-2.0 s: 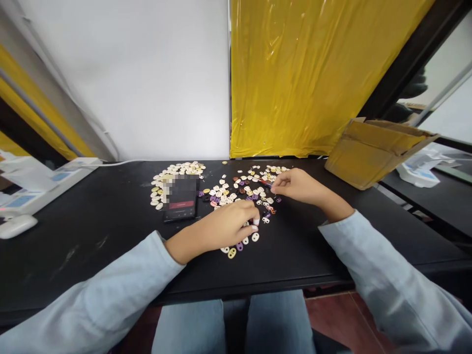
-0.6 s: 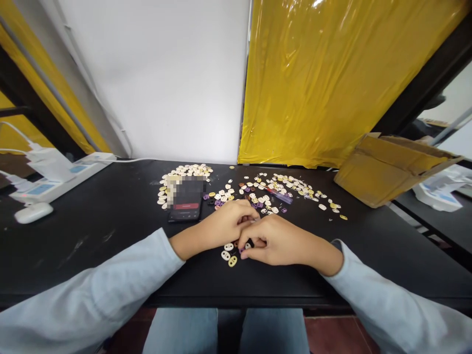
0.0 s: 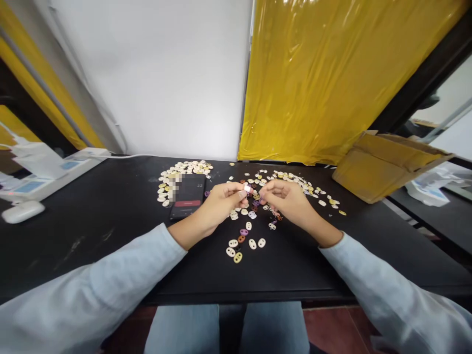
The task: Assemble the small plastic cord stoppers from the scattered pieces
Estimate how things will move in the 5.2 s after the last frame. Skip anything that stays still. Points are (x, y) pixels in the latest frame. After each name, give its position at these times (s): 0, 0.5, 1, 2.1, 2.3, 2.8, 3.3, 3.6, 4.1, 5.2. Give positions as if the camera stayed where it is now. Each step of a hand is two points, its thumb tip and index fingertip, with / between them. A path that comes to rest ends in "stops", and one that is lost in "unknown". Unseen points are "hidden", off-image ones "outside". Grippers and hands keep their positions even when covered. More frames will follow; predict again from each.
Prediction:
purple oval stopper piece: (261, 200) (250, 198) (251, 198) (248, 201) (251, 202) (252, 195) hidden hidden hidden hidden
purple oval stopper piece: (243, 233) (243, 233) (243, 233) (243, 233) (243, 233) (243, 233) (243, 233) (247, 230) (249, 227) (251, 222)
left hand: (252, 192)/(253, 193) (252, 193)/(252, 191) (256, 195)/(253, 193) (249, 202)/(252, 206) (250, 201)/(254, 207) (252, 200)/(251, 198) (244, 207)/(249, 211) (246, 230)/(242, 229) (251, 231)/(249, 229) (251, 224)/(254, 228)
right hand: (259, 194)/(261, 197) (247, 209)/(253, 205) (248, 208)/(254, 205) (251, 206)/(254, 206) (253, 207)/(256, 206) (258, 206)/(258, 203) (272, 221)/(273, 221) (270, 218)/(269, 216) (271, 218)/(269, 218) (262, 206)/(258, 204)

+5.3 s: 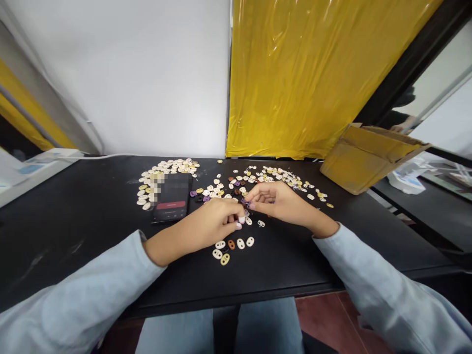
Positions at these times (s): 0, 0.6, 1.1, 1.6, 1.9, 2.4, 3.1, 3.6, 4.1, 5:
purple oval stopper piece: (240, 222) (240, 202) (244, 206) (241, 212) (239, 212) hidden hidden hidden hidden hidden
small silver stopper insert: (261, 223) (261, 223) (261, 223) (261, 223) (261, 223) (261, 223) (260, 224) (250, 206) (246, 206) (244, 203)
left hand: (240, 224)/(244, 226) (244, 204)/(241, 196) (247, 211)/(242, 200) (232, 214)/(237, 219) (230, 215)/(234, 218) (249, 214)/(249, 208) (243, 210)/(242, 208) (245, 212)/(244, 206) (246, 211)/(244, 206) (246, 207)/(243, 200)
right hand: (249, 207)/(246, 204) (247, 204)/(247, 195) (244, 208)/(248, 200) (247, 217)/(252, 216) (247, 222)/(252, 220) (245, 217)/(252, 215) (261, 229)/(263, 229) (249, 212)/(254, 209) (244, 213)/(249, 213) (244, 207)/(248, 210)

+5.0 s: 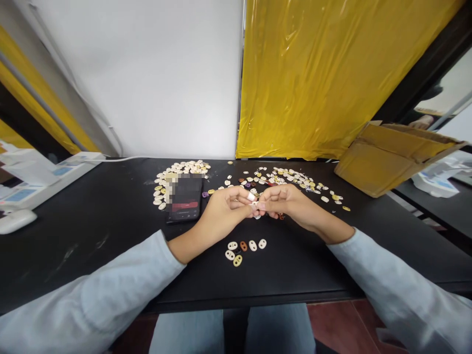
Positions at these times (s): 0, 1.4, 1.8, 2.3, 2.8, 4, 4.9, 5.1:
white oval stopper piece: (263, 244) (263, 221) (255, 206) (251, 204) (253, 205) (254, 202) (249, 208) hidden
left hand: (258, 208)/(255, 201) (248, 212)/(255, 211) (253, 209)/(257, 210) (249, 208)/(254, 210) (253, 210)/(259, 211) (255, 205)/(255, 202) (247, 209)/(249, 213) (244, 209)/(249, 210)
right hand: (256, 208)/(260, 211) (265, 225)/(262, 221) (259, 213)/(263, 203) (265, 208)/(267, 210) (260, 206)/(258, 203) (255, 206)/(260, 200) (275, 210)/(274, 211) (273, 209)/(272, 209)

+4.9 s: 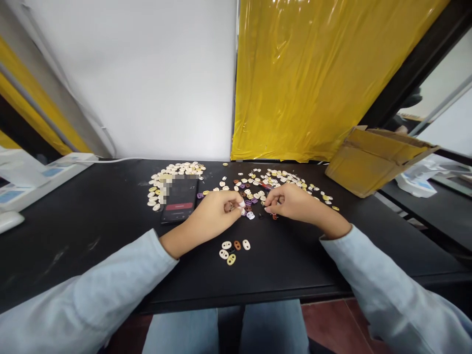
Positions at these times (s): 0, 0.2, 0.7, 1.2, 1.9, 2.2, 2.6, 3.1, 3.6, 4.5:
white oval stopper piece: (246, 245) (246, 245) (248, 238) (248, 213) (246, 201) (248, 200) (247, 199) (248, 199) (249, 201) hidden
left hand: (241, 209)/(242, 213) (238, 210)/(243, 211) (251, 242)/(250, 244) (247, 216)/(252, 215) (251, 208)/(245, 200) (252, 203)/(247, 194) (251, 203)/(248, 194) (249, 207)/(250, 201) (254, 206)/(246, 198) (235, 208)/(242, 213)
right hand: (268, 210)/(267, 212) (267, 210)/(266, 210) (270, 206)/(268, 209) (265, 209)/(268, 211) (257, 204)/(263, 205) (251, 205)/(257, 201) (250, 203)/(256, 200) (248, 206)/(254, 204) (250, 207)/(253, 204) (262, 202)/(263, 203)

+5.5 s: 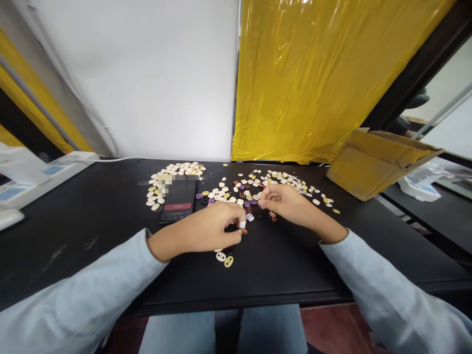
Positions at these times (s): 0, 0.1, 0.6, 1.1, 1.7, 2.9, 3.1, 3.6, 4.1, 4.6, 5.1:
brown oval stopper piece: (243, 231) (242, 219) (246, 204) hidden hidden (247, 213) (249, 214) (250, 202) (250, 203) (250, 209) (254, 207)
left hand: (239, 232)/(241, 234) (240, 220)/(242, 222) (249, 207)/(246, 210) (240, 201)/(239, 210) (236, 201)/(232, 212) (245, 212)/(245, 221) (247, 211)/(244, 223) (248, 202)/(246, 218) (249, 207)/(248, 222) (249, 211)/(246, 225) (246, 209)/(248, 213)
right hand: (257, 204)/(262, 206) (256, 209)/(259, 210) (251, 210)/(254, 212) (262, 202)/(264, 203) (272, 219)/(282, 221) (249, 216)/(248, 218) (250, 218)/(249, 219) (252, 204)/(255, 205) (251, 207)/(254, 208) (250, 212)/(254, 213) (256, 208)/(258, 211)

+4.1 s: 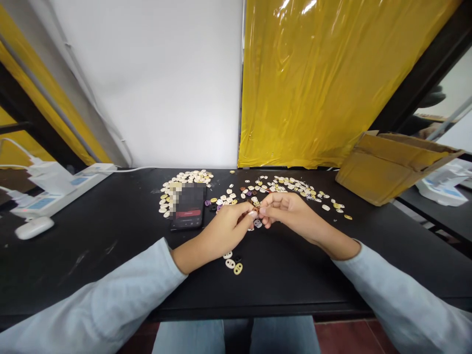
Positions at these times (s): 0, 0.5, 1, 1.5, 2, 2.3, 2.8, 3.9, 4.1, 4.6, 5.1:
brown oval stopper piece: (257, 209) (258, 215) (262, 213) (264, 211) (271, 215) (271, 216) (271, 216) hidden hidden hidden hidden
white oval stopper piece: (228, 255) (228, 255) (228, 255) (228, 255) (228, 255) (233, 251) (242, 245) (260, 237) stops
left hand: (257, 213)/(257, 228) (257, 217)/(254, 232) (254, 215)/(256, 220) (255, 221)/(254, 224) (227, 258)/(238, 252) (231, 253)/(237, 255) (238, 249)/(242, 251) (220, 210)/(223, 211) (215, 212)/(218, 218) (230, 211)/(234, 213) (248, 206)/(249, 205)
right hand: (259, 213)/(262, 214) (258, 219)/(263, 219) (264, 214)/(266, 218) (266, 212)/(268, 214) (271, 212)/(273, 214) (269, 206)/(273, 210) (279, 218)/(278, 217) (272, 218)/(276, 218) (271, 218)/(274, 218) (249, 204)/(256, 203) (245, 196)/(247, 197)

